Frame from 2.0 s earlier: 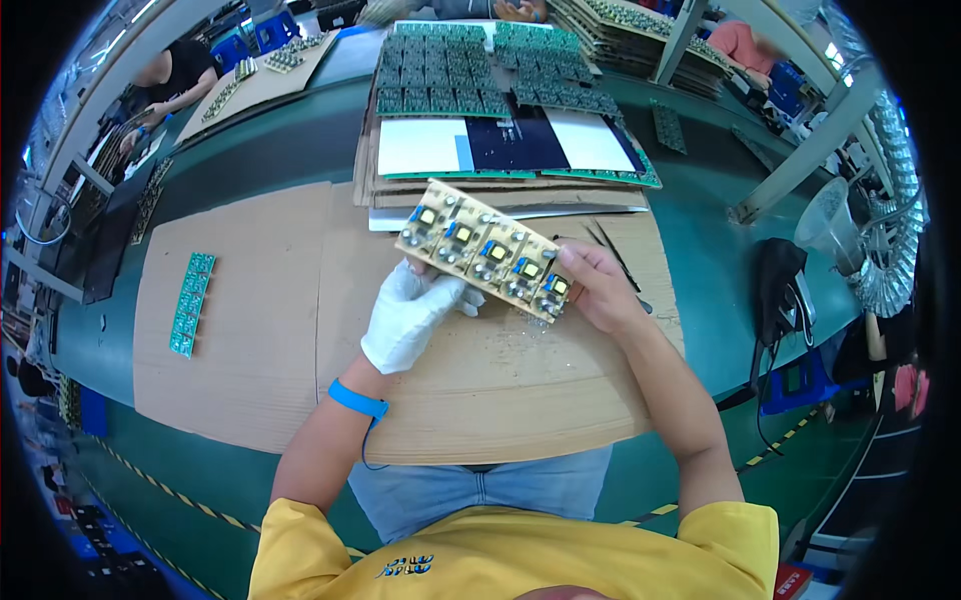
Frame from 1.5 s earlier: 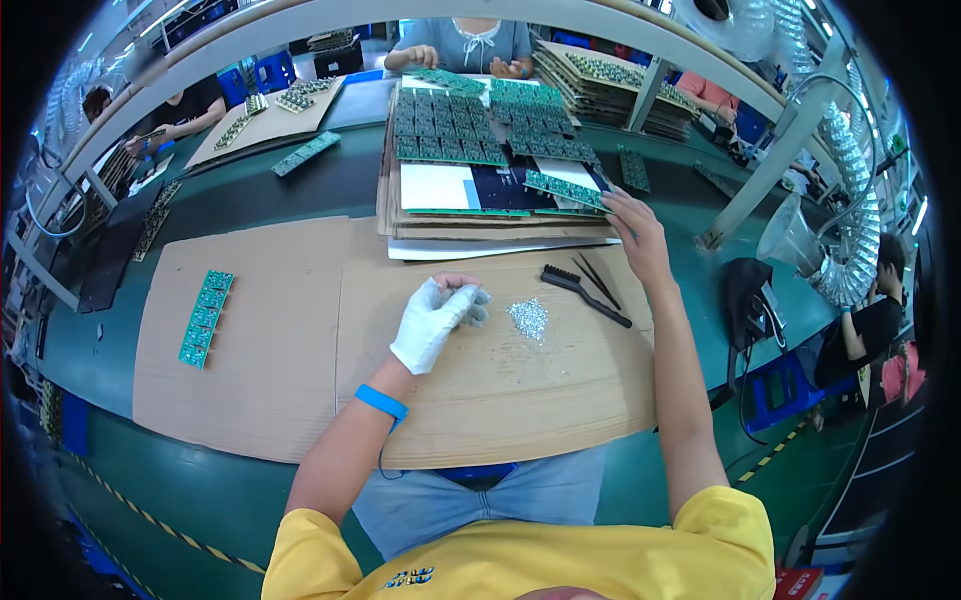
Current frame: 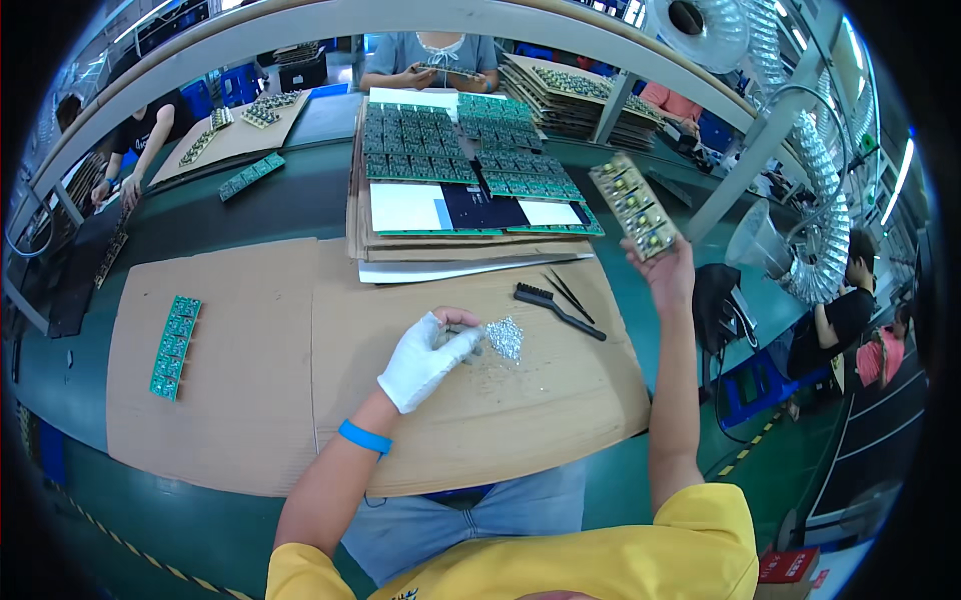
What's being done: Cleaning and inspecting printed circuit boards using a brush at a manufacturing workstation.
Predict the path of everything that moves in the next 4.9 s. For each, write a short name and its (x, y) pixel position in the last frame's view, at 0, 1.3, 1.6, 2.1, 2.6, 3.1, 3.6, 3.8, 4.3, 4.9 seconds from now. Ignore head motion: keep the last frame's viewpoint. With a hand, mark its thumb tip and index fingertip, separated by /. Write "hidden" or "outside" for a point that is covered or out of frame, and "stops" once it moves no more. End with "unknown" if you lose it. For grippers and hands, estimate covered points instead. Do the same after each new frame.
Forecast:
green and tan circuit board panel: (635, 207) (457, 354) (426, 418) (427, 432) (424, 425) (424, 431) (438, 412) (447, 349) (444, 294) (458, 274)
black brush: (559, 310) (559, 310) (550, 302) (424, 444) (496, 389) (465, 421) (574, 312) stops
left hand: (471, 335)/(474, 323) (452, 362)/(437, 302) (447, 435)/(396, 369) (469, 450)/(419, 384) (467, 441)/(409, 386) (467, 442)/(409, 394) (474, 432)/(427, 356) (473, 381)/(438, 283) (449, 312)/(432, 265) (446, 297)/(443, 270)
right hand: (677, 232)/(654, 218) (550, 388)/(536, 343) (565, 313)/(571, 300) (462, 453)/(437, 438) (505, 415)/(474, 397) (492, 430)/(474, 418) (585, 313)/(583, 291) (540, 335)/(544, 265) (495, 320)/(499, 265) (516, 282)/(505, 269)

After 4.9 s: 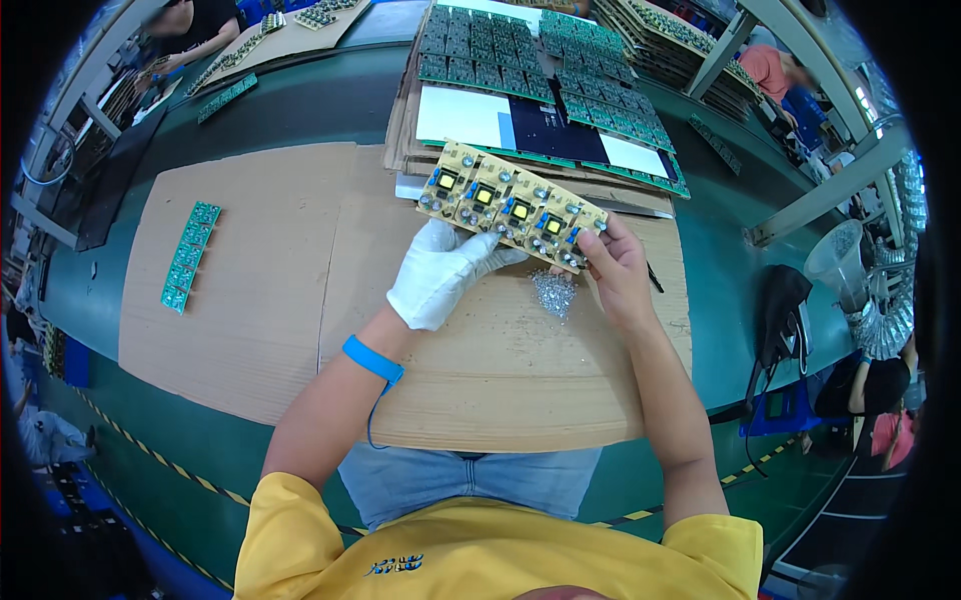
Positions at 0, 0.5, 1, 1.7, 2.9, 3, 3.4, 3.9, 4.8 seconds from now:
green and tan circuit board panel: (512, 207) (527, 227) (481, 90) (471, 86) (489, 73) stops
green and tan circuit board panel: (715, 144) (715, 144) (715, 144) (715, 144) (670, 125) (668, 132) (742, 166) (608, 341) (424, 428)
black brush: (634, 289) (634, 289) (634, 289) (634, 289) (634, 289) (634, 289) (634, 289) (634, 289) (404, 439)
left hand: (493, 231)/(496, 199) (504, 239)/(510, 206) (496, 220)/(501, 200) (515, 232)/(520, 218) (514, 271)/(517, 263) (522, 286)/(526, 270) (546, 295)/(554, 273) (517, 326)/(514, 252) (467, 406)/(430, 327)
right hand: (580, 230)/(569, 211) (597, 231)/(572, 232) (566, 125)/(551, 96) (526, 109)/(509, 92) (683, 147)/(692, 136) (688, 146)/(693, 144) (755, 199)/(734, 194) (589, 359)/(559, 325) (452, 430)/(423, 407)

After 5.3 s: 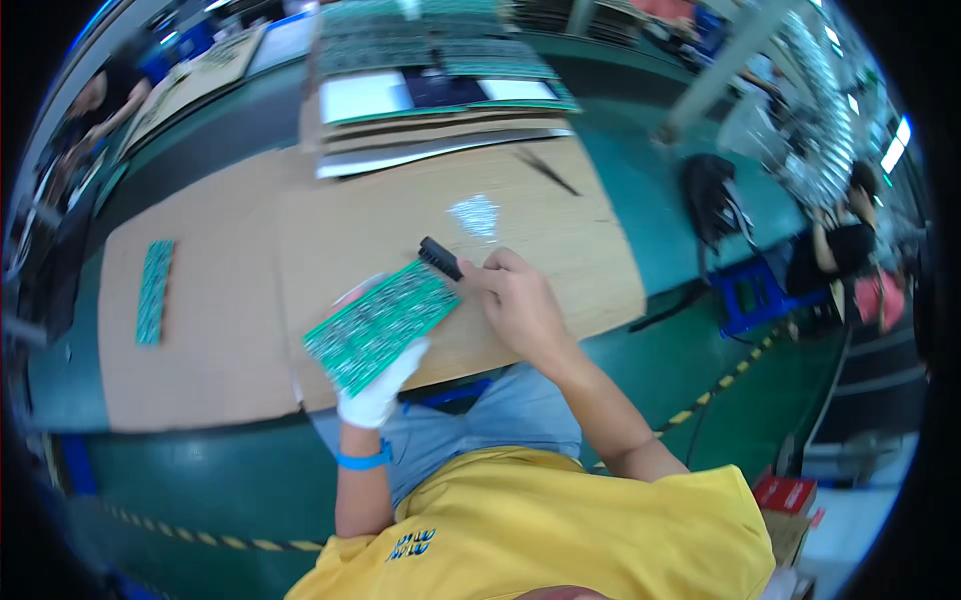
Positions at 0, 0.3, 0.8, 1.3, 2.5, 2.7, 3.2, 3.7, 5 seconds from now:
green and tan circuit board panel: (381, 325) (374, 324) (388, 316) (402, 166) (419, 165) (416, 165) (486, 96) (496, 88) (496, 88)
black brush: (458, 273) (441, 287) (558, 169) stops
left hand: (422, 344)/(375, 290) (399, 345)/(352, 292) (401, 343)/(342, 273) (383, 211)/(370, 170) (404, 195)/(390, 187) (401, 195)/(394, 184) (402, 193)/(404, 180) (399, 195)/(399, 186) (310, 212)/(308, 197)
right hand: (464, 306)/(435, 285) (441, 296)/(437, 279) (570, 192)/(567, 168) (460, 157)/(463, 109) (479, 146)/(462, 184) (478, 146)/(457, 182) (541, 110)/(538, 93) (559, 51)/(555, 38) (736, 405)/(743, 389)

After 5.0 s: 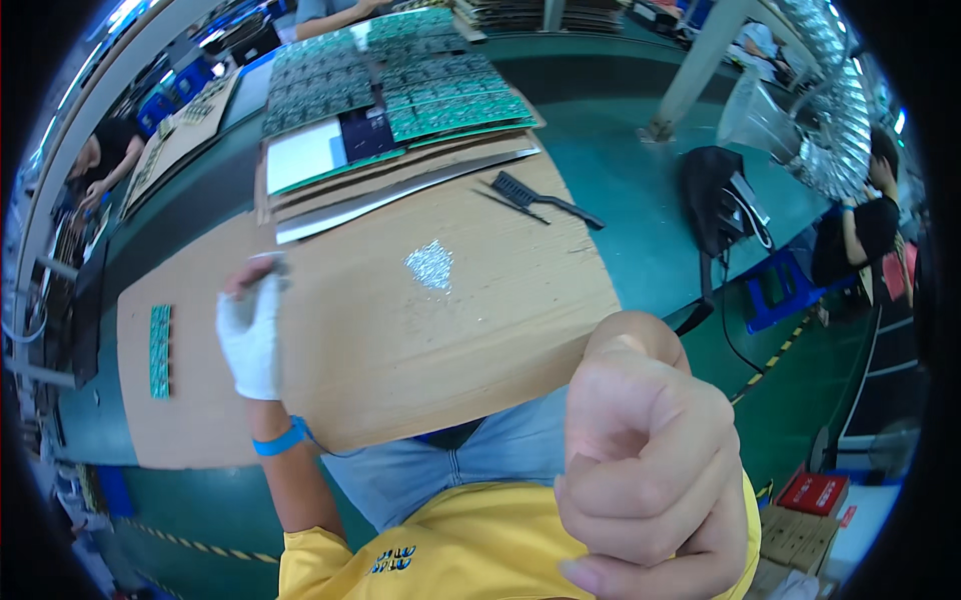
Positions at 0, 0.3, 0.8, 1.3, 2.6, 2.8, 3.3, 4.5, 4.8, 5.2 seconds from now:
green and tan circuit board panel: (159, 351) (159, 336) (163, 336) (330, 384) (328, 392) (325, 395) (327, 396) (330, 396) (329, 399) (287, 405)
black brush: (545, 199) (545, 199) (545, 199) (544, 191) (337, 410) (315, 439) (359, 367) (393, 336) (365, 356) (462, 257)
left hand: (277, 277)/(275, 261) (154, 357)/(127, 363) (172, 369)/(150, 367) (327, 428)/(274, 393) (367, 419)/(299, 372) (335, 410)/(299, 377) (365, 424)/(296, 381) (371, 415)/(296, 380) (370, 417)/(297, 381) (324, 430)/(249, 367)
right hand: (609, 593)/(622, 581) (531, 565)/(556, 546) (603, 549)/(615, 563) (572, 199)/(571, 186) (384, 426)/(333, 402) (365, 457)/(303, 442) (395, 395)/(338, 382) (436, 357)/(387, 337) (409, 374)/(367, 359) (493, 277)/(477, 256)

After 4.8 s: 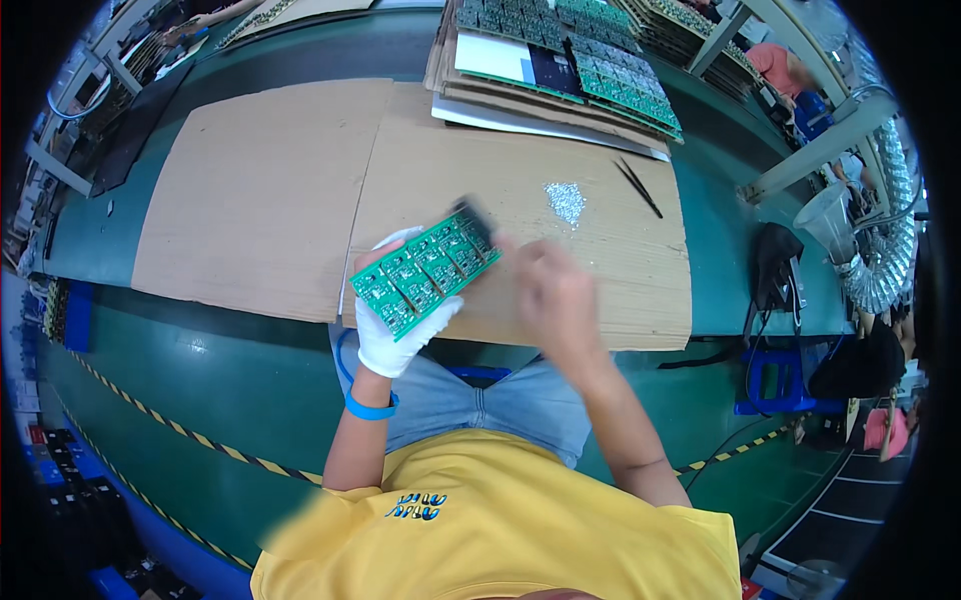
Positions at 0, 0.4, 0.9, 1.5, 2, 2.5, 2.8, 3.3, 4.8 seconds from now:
green and tan circuit board panel: (425, 271) (413, 246) (516, 114) (504, 150) (504, 152) (506, 149) (515, 144) (525, 129) (527, 227)
black brush: (493, 240) (604, 199) (616, 189) (633, 175) stops
left hand: (461, 304)/(404, 239) (446, 285)/(390, 192) (520, 153)/(513, 78) (510, 182)/(494, 111) (509, 188)/(493, 115) (512, 185)/(496, 113) (513, 162)/(502, 119) (487, 144)/(496, 129) (525, 179)/(545, 212)
right hand: (518, 277)/(489, 245) (611, 229)/(606, 206) (595, 144)/(612, 102) (535, 199)/(572, 121) (536, 196)/(576, 119) (541, 191)/(577, 116) (566, 173)/(583, 125) (578, 151)/(578, 134) (570, 168)/(540, 184)

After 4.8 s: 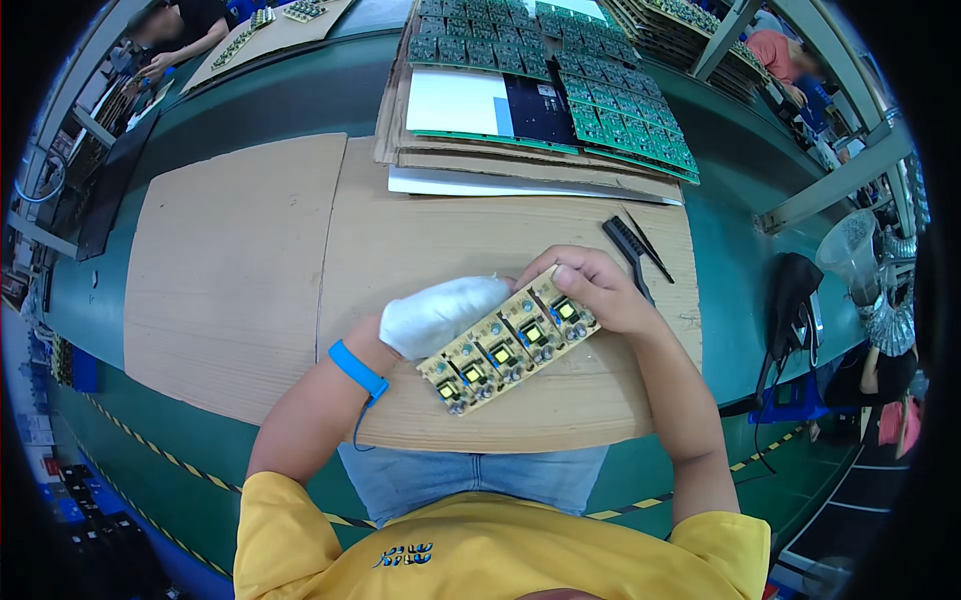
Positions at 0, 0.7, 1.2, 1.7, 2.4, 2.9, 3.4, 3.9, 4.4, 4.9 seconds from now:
green and tan circuit board panel: (509, 342) (493, 296) (477, 291) (481, 295) (478, 301) (475, 299) (474, 295) (478, 299) (482, 302) (487, 306)
black tweezers: (649, 246) (637, 227) (597, 232) (522, 247) stops
left hand: (505, 283)/(534, 303) (491, 271)/(511, 239) (479, 252)/(509, 227) (486, 259)/(511, 238) (480, 260)/(505, 245) (480, 263)/(506, 247) (480, 255)/(500, 237) (484, 262)/(503, 241) (489, 265)/(505, 243) (493, 270)/(509, 249)
right hand: (560, 267)/(526, 277) (657, 247)/(652, 226) (592, 234)/(584, 205) (562, 264)/(547, 247) (562, 279)/(539, 257) (563, 276)/(540, 252) (558, 271)/(541, 250) (558, 267)/(546, 253) (555, 272)/(541, 251) (554, 275)/(537, 253)

